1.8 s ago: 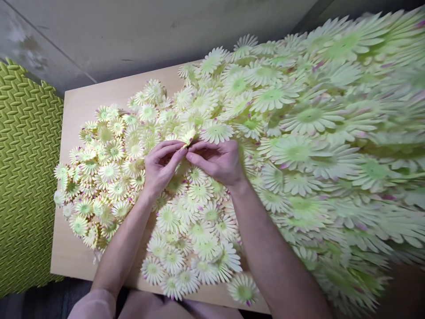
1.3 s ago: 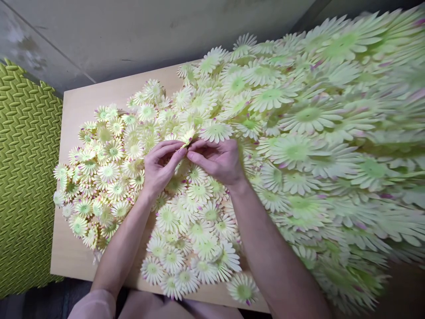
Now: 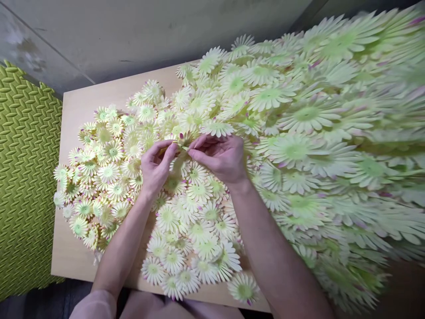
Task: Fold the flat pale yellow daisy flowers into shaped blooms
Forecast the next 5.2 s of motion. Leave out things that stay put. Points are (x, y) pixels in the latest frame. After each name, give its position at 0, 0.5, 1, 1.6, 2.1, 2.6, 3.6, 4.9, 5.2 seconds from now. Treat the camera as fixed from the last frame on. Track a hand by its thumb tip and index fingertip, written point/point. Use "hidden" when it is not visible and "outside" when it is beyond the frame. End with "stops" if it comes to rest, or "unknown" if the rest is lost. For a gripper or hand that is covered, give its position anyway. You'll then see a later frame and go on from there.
stack of pale yellow daisy flowers: (182, 144) (163, 139) (183, 144) (172, 142) (181, 143) (182, 143) (184, 143) (188, 142) (189, 140)
left hand: (178, 148)/(177, 144) (156, 141)/(159, 143) (179, 149)/(178, 146) (165, 144)/(165, 144) (179, 149)/(177, 145) (178, 149)/(176, 146) (184, 152)/(180, 148) (179, 151)/(189, 151) (187, 157)/(186, 147)
right hand: (189, 154)/(193, 151) (217, 140)/(221, 141) (180, 158)/(187, 159) (199, 149)/(203, 155) (182, 152)/(185, 150) (180, 155)/(183, 155) (181, 154)/(187, 155) (185, 153)/(189, 154) (190, 151)/(191, 155)

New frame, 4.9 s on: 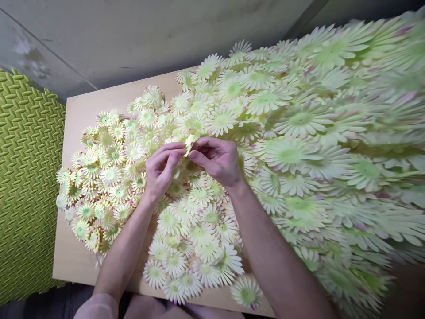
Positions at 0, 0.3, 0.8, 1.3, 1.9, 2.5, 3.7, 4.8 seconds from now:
stack of pale yellow daisy flowers: (189, 145) (190, 144) (190, 151) (189, 155) (186, 155) (186, 154) (183, 153) (181, 153)
left hand: (179, 154)/(189, 154) (187, 160)/(186, 150) (191, 166)/(187, 144) (187, 161)/(183, 151) (185, 157)/(183, 148) (183, 156)/(182, 149) (180, 153)/(178, 148) (179, 149)/(177, 151)

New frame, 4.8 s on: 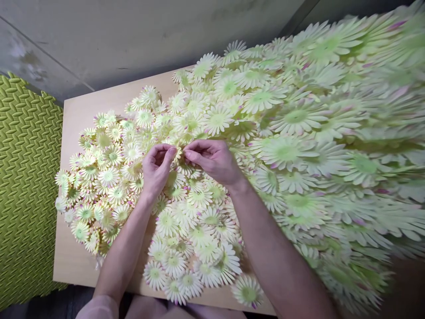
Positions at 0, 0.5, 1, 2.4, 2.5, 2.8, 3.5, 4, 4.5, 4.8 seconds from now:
stack of pale yellow daisy flowers: (179, 153) (179, 153) (180, 148) (175, 150) (175, 150) (174, 151) (170, 153) (154, 152) (182, 157) (178, 158)
pale yellow daisy flower: hidden hidden hidden hidden hidden hidden (187, 156) (239, 135) hidden hidden
left hand: (176, 148)/(174, 151) (179, 150)/(176, 155) (182, 153)/(174, 153) (174, 149)/(169, 155) (174, 149)/(169, 155) (172, 148)/(166, 156) (164, 146)/(165, 154) (169, 148)/(169, 148) (179, 154)/(175, 157) (170, 149)/(171, 156)
right hand: (183, 156)/(182, 156) (182, 154)/(180, 156) (183, 154)/(181, 156) (177, 161)/(178, 158) (177, 160)/(177, 158) (177, 158)/(178, 159) (193, 154)/(197, 158) (241, 130)/(242, 147) (179, 175)/(188, 167) (182, 158)/(189, 162)

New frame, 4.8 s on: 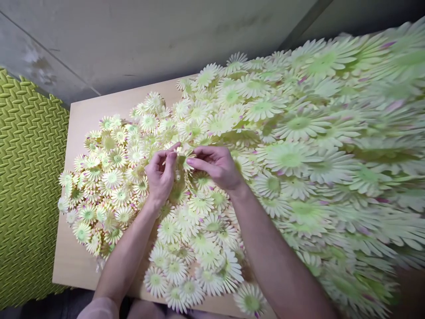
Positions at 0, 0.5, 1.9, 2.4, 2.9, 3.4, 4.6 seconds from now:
stack of pale yellow daisy flowers: (182, 161) (187, 148) (176, 155) (190, 156) (184, 154) (177, 154) (181, 154)
left hand: (175, 153)/(175, 160) (184, 158)/(181, 155) (170, 152)/(171, 153) (178, 157)/(180, 155) (180, 155)/(183, 156) (167, 151)/(171, 155) (175, 154)/(178, 154)
right hand: (186, 162)/(193, 166) (187, 161)/(189, 161) (204, 148)/(208, 156) (195, 158)/(195, 162) (185, 165)/(180, 163) (202, 153)/(206, 160) (184, 161)/(187, 166)

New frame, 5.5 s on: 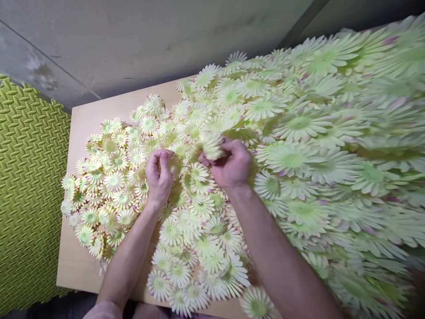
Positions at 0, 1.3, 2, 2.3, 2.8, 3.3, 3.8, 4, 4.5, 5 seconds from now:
stack of pale yellow daisy flowers: (175, 157) (174, 158) (182, 157) (184, 158) (184, 158) (183, 158) (184, 157) (183, 156) (180, 157) (157, 149)
left hand: (167, 154)/(172, 157) (167, 153)/(168, 154) (178, 156)/(179, 157) (180, 156)/(180, 156) (181, 157)/(180, 158) (180, 157)/(180, 158) (179, 156)/(179, 159) (178, 155)/(179, 159) (170, 154)/(174, 160) (152, 150)/(157, 163)
right hand: (215, 142)/(217, 153) (207, 144)/(215, 160) (183, 166)/(181, 163) (185, 165)/(183, 164) (185, 165)/(183, 162) (185, 164)/(183, 162) (186, 162)/(186, 164) (187, 163)/(188, 166) (188, 163)/(188, 163) (208, 152)/(206, 154)

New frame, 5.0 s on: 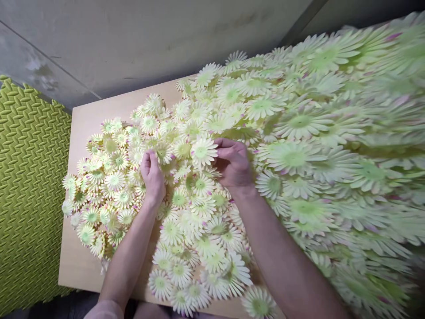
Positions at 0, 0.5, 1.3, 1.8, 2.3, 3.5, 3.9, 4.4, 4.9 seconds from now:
stack of pale yellow daisy flowers: (158, 149) (186, 152) (189, 149) (182, 151) (185, 157) hidden hidden hidden hidden
small pile of flat daisy flowers: (200, 233) (200, 233) (200, 233) (200, 233) (200, 233) (200, 233) (200, 233) (201, 186) (192, 195)
left hand: (153, 150)/(158, 162) (171, 152)/(173, 159) (187, 159)/(181, 153) (170, 155)/(173, 158) (160, 156)/(166, 158) (118, 146)/(119, 140) (133, 156)/(132, 151) (143, 187)/(149, 176) (149, 174)/(151, 171)
right hand: (209, 151)/(207, 153) (194, 159)/(195, 159) (189, 162)/(189, 161) (191, 164)/(191, 164) (216, 157)/(215, 162) (214, 140)/(209, 123) (171, 241)/(154, 206) (179, 227)/(174, 195) (167, 237)/(152, 216)

